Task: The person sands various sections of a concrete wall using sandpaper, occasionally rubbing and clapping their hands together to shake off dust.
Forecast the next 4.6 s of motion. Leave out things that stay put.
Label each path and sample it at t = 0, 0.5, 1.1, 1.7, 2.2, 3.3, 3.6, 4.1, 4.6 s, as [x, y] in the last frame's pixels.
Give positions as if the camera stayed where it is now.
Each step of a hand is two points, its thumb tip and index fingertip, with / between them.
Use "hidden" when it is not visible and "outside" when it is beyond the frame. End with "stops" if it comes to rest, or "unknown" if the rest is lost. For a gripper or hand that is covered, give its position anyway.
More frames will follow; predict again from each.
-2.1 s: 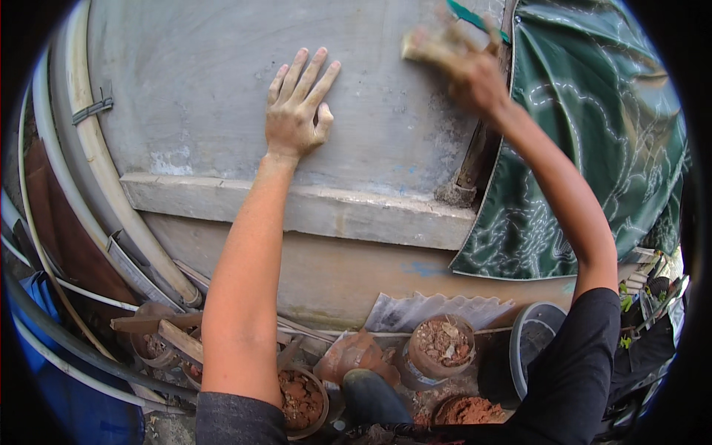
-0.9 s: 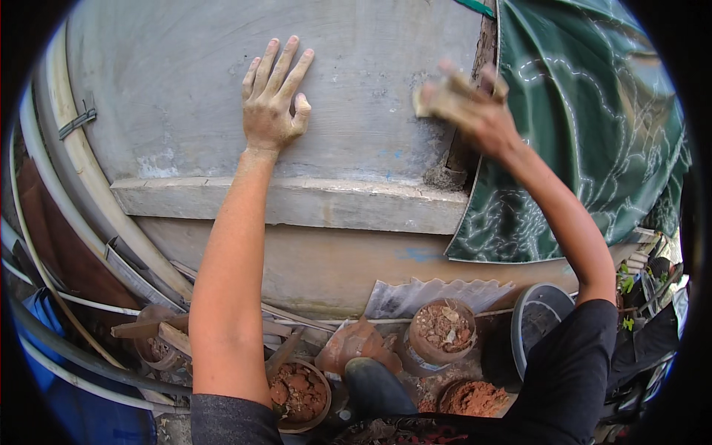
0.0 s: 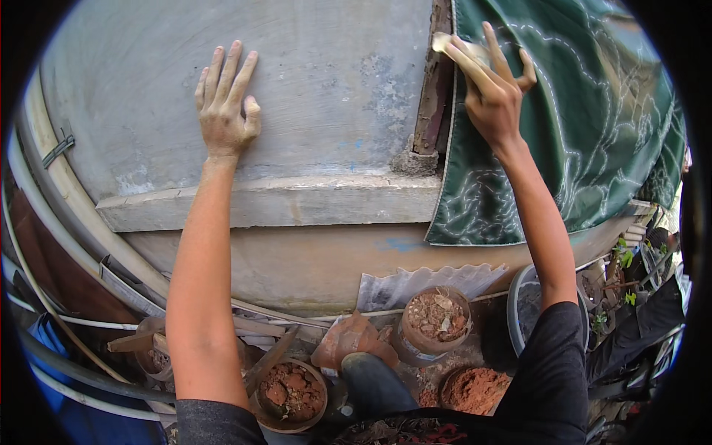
piece of sandpaper: [456, 48] [456, 63] [429, 29] [414, 15] [373, 44] [285, 128] [273, 101] [272, 83] outside
left hand: [243, 99]/[256, 56] [241, 101]/[252, 56] [244, 97]/[258, 57] [240, 99]/[255, 57] [241, 101]/[256, 58] [244, 100]/[254, 59] [243, 96]/[248, 56] [245, 95]/[242, 51] [244, 90]/[241, 47]
right hand: [472, 75]/[441, 55] [466, 91]/[437, 73] [456, 48]/[427, 25] [427, 44]/[398, 37] [390, 59]/[369, 57] [310, 106]/[277, 112] [306, 79]/[275, 86] [303, 64]/[262, 71] [300, 37]/outside

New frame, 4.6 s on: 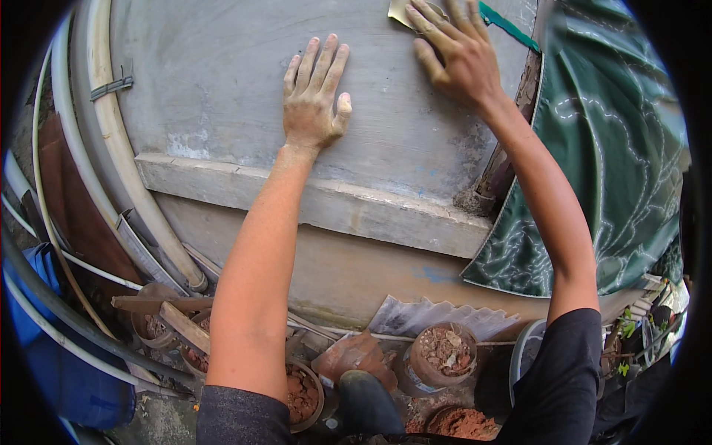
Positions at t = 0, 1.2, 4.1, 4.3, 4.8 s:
piece of sandpaper: [403, 12] [413, 228] hidden hidden hidden
left hand: [342, 92]/[347, 50] outside unknown
right hand: [406, 60]/[399, 15] [428, 232]/[406, 229] unknown

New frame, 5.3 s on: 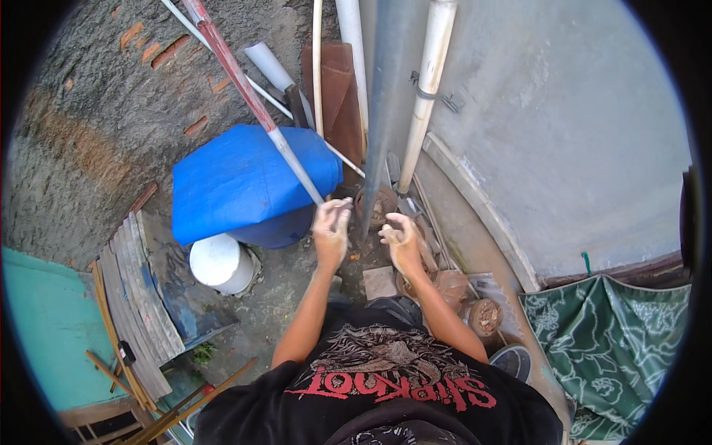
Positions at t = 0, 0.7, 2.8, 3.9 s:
piece of sandpaper: [337, 216] [333, 41] hidden [418, 32]
long dark grey pole: [383, 106] [450, 106] [371, 161] [371, 161]
left hand: [347, 210]/[348, 200] [326, 37]/[339, 37] outside [425, 42]/[421, 23]
right hand: [385, 227]/[388, 217] [387, 64]/[456, 59] unknown

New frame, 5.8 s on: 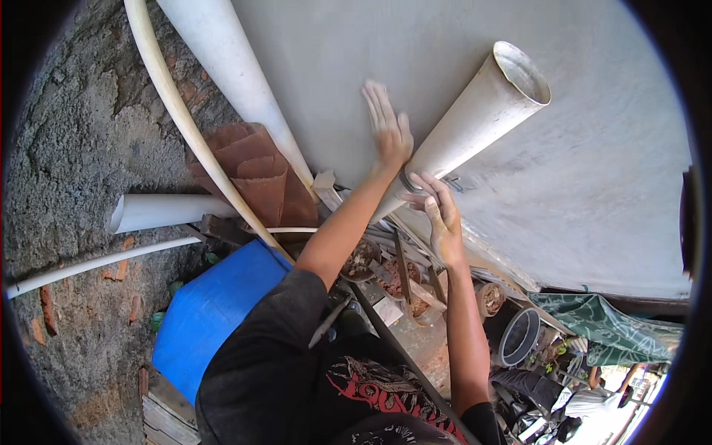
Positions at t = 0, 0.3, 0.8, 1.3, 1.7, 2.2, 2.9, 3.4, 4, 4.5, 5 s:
piece of sandpaper: [374, 93] [368, 44] [357, 83] [305, 65] [338, 42] [354, 34] [374, 86] [426, 64] [430, 46] [430, 42] [451, 4]
left hand: [403, 113]/[376, 86] [400, 71]/[365, 47] [389, 90]/[359, 74] [328, 55]/[299, 54] [372, 58]/[332, 39] [393, 58]/[355, 29] [407, 116]/[383, 80] [449, 105]/[442, 59] [440, 76]/[449, 40] [433, 74]/[453, 39] [447, 32]/[476, 12]
right hand: [427, 196]/[424, 174] [434, 214]/[428, 200] [414, 219]/[406, 207] [418, 226]/[408, 216] [417, 231]/[408, 221] [409, 236]/[401, 228] [403, 237]/[393, 230] [397, 241]/[386, 234] [389, 238]/[376, 232] [391, 232]/[372, 228] [383, 231]/[363, 231]

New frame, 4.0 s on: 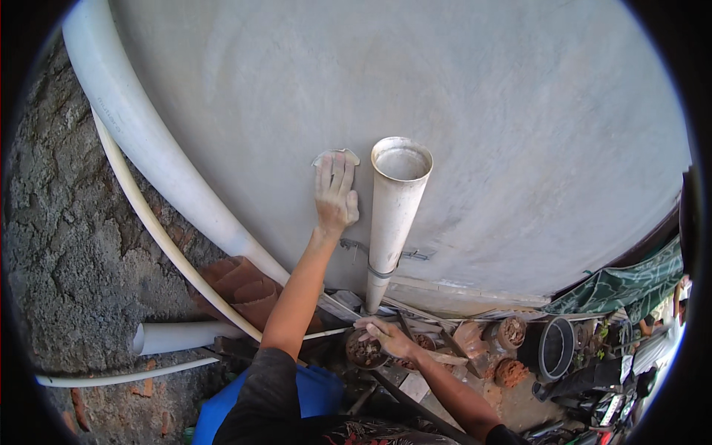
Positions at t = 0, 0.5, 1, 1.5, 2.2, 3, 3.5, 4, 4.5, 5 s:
piece of sandpaper: [336, 159] [333, 157] [332, 122] [350, 89] [412, 58] [219, 106] [235, 132] outside outside outside
left hand: [353, 180]/[349, 146] [345, 183]/[349, 146] [337, 148]/[354, 117] [339, 117]/[368, 91] [378, 89]/[411, 68] [243, 107]/[228, 82] [258, 133]/[238, 113] outside [271, 14]/outside [291, 28]/outside
right hand: [370, 322]/[359, 321] [369, 317]/[355, 319] [362, 319]/[348, 323] [373, 305]/[370, 299] [421, 226]/[437, 201] [469, 210]/[469, 190] [427, 235]/[420, 213] [429, 258]/[425, 234] [430, 255]/[423, 235] [436, 243]/[427, 222]

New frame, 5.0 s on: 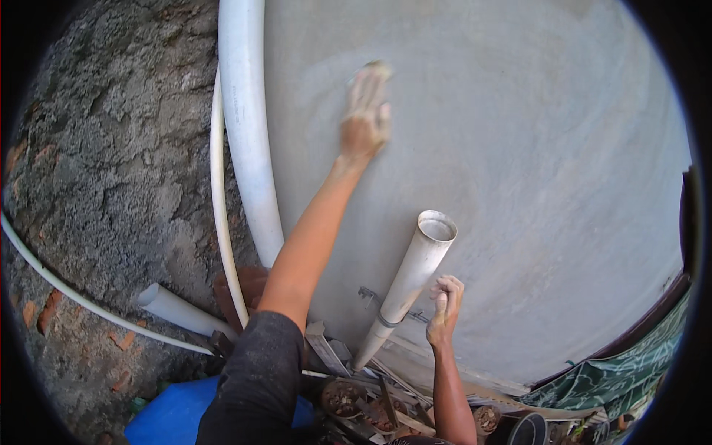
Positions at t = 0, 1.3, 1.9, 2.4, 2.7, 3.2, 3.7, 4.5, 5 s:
piece of sandpaper: [375, 72] [323, 99] [303, 124] [342, 99] [294, 199] [296, 216] [329, 190] [280, 215] [273, 212]
left hand: [384, 108]/[380, 76] [342, 125]/[328, 101] [323, 141]/[307, 119] [352, 131]/[345, 103] [318, 200]/[298, 185] [317, 220]/[302, 203] [340, 210]/[329, 187] [292, 216]/[283, 208] [287, 209]/[286, 208]
right hand: [443, 293]/[438, 279] [413, 312]/[406, 302] [388, 314]/[383, 304] [374, 321]/[370, 312] [384, 323]/[379, 315] [375, 332]/[370, 324] [374, 340]/[370, 335] [396, 348]/[392, 343] [375, 351]/[367, 342]

